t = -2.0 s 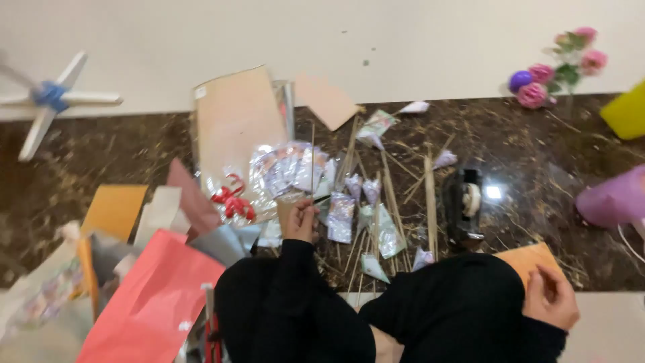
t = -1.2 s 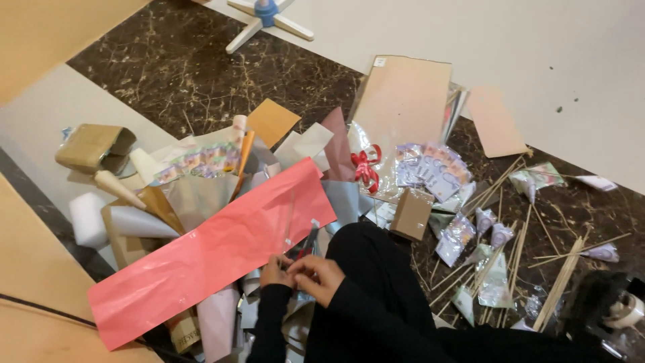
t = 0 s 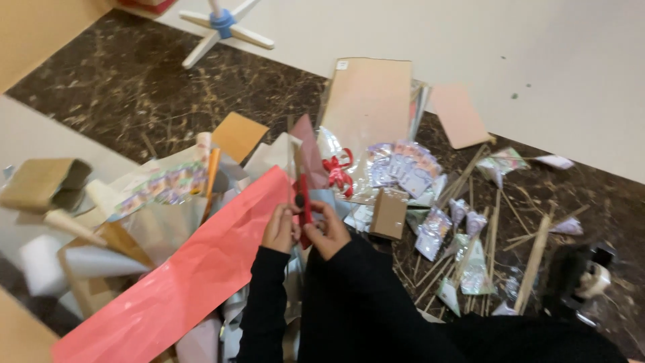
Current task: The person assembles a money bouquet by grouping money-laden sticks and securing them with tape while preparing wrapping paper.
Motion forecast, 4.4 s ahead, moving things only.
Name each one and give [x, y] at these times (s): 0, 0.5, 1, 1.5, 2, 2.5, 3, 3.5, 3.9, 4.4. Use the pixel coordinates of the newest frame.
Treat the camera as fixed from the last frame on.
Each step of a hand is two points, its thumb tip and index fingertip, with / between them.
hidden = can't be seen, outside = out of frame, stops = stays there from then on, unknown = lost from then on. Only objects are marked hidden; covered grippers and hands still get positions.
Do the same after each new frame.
red-handled scissors: [302, 200] [380, 225] [390, 207] [413, 206] [395, 211] [367, 223] [366, 232] stops
wooden skewer: [292, 182] [347, 178] [356, 210] [371, 201] [351, 211] [343, 205] [346, 206] [351, 210] stops
left hand: [286, 208]/[298, 209] [340, 204]/[350, 196] [348, 222]/[354, 214] [318, 206]/[313, 202] [349, 216]/[347, 208] [333, 208]/[332, 203] [338, 209]/[336, 206] [347, 215]/[341, 211] stops
right hand: [306, 226]/[310, 201] [388, 229]/[385, 217] [373, 212]/[376, 207] [401, 198]/[403, 197] [380, 208]/[381, 207] [374, 211]/[359, 212] [366, 218]/[360, 206] [370, 216]/[362, 200] [370, 219]/[361, 206] [369, 219]/[361, 205]

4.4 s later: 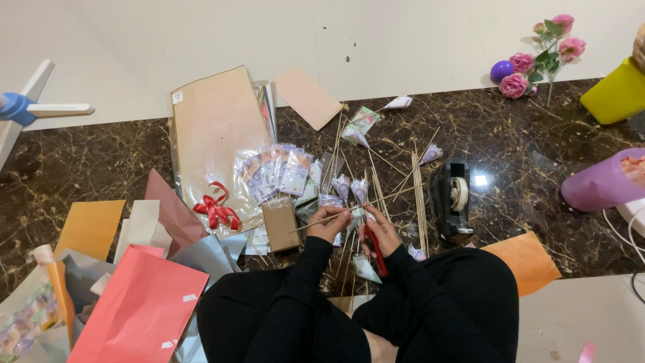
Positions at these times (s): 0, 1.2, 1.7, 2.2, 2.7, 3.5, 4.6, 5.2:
left hand: [347, 213]/[344, 211] [348, 213]/[345, 211] [352, 218]/[348, 214] [353, 217]/[349, 212] [345, 211]/[346, 219] [350, 215]/[348, 221] [345, 213]/[346, 217] [332, 207]/[339, 214]

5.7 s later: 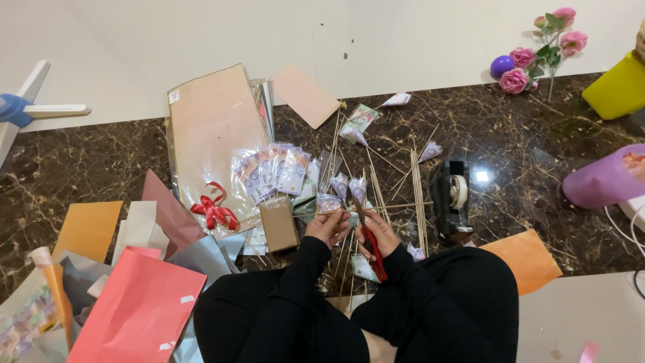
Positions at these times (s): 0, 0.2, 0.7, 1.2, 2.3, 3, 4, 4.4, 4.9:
wooden skewer: [359, 209] [359, 210] [353, 208] [354, 210] [355, 215] [349, 215] stops
left hand: [340, 209]/[341, 212] [342, 210]/[342, 213] [345, 211]/[343, 210] [346, 212]/[344, 210] [348, 216]/[348, 213] [341, 211]/[347, 220] [345, 219]/[348, 234] [345, 216]/[352, 227] [342, 212]/[349, 223]

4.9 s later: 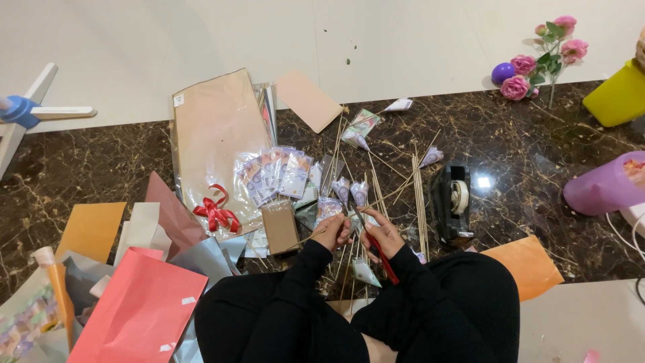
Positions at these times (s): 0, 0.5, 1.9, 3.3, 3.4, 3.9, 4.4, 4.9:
left hand: [342, 214]/[350, 225] [347, 221]/[347, 236] [345, 222]/[346, 236] [345, 220]/[343, 235] [345, 220]/[344, 236] [348, 224]/[350, 233] [346, 221]/[349, 230] [343, 217]/[346, 227]
right hand: [368, 222]/[360, 206] [369, 226]/[361, 219] [369, 228]/[359, 219] [367, 228]/[357, 218] [367, 227]/[358, 218] [369, 221]/[362, 213] [367, 222]/[358, 206] [367, 223]/[359, 202]

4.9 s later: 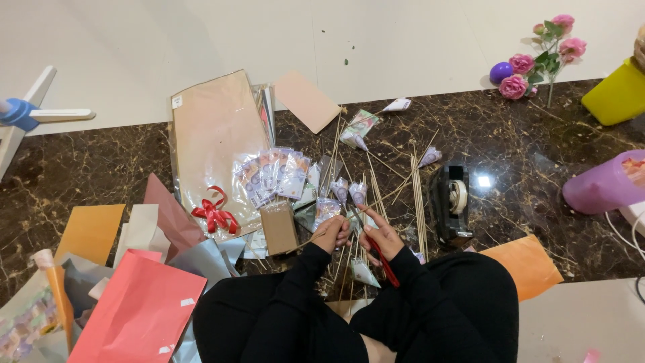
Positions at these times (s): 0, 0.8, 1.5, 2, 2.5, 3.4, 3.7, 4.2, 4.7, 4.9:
left hand: [343, 218]/[346, 228] [349, 227]/[347, 240] [344, 218]/[347, 227] [346, 222]/[345, 239] [350, 229]/[347, 242] [341, 221]/[340, 229] [346, 222]/[343, 235] [349, 224]/[348, 239] [347, 225]/[346, 233] [345, 221]/[344, 231]
right hand: [367, 224]/[359, 203] [368, 228]/[360, 220] [368, 222]/[360, 205] [369, 227]/[359, 214] [369, 228]/[362, 222] [367, 228]/[359, 210] [368, 227]/[359, 213] [368, 225]/[362, 220] [368, 222]/[363, 217] [367, 223]/[361, 214]

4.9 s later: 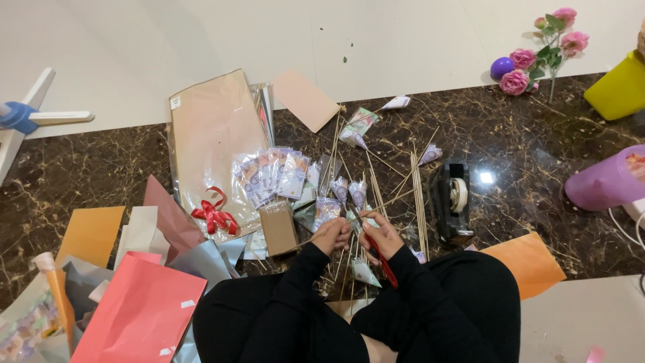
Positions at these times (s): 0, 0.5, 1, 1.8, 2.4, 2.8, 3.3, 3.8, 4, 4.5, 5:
wooden skewer: [349, 222] [348, 222] [350, 227] [349, 223] [344, 219] [339, 218] [344, 224] [343, 226] [323, 245] [324, 242] [313, 235]
left hand: [345, 221]/[343, 231] [345, 222]/[345, 231] [350, 224]/[348, 239] [344, 220]/[344, 231] [339, 218]/[339, 227] [334, 213]/[335, 223] [345, 222]/[342, 233] [346, 221]/[344, 237] [351, 227]/[348, 242] [349, 230]/[348, 238] [336, 217]/[337, 227]

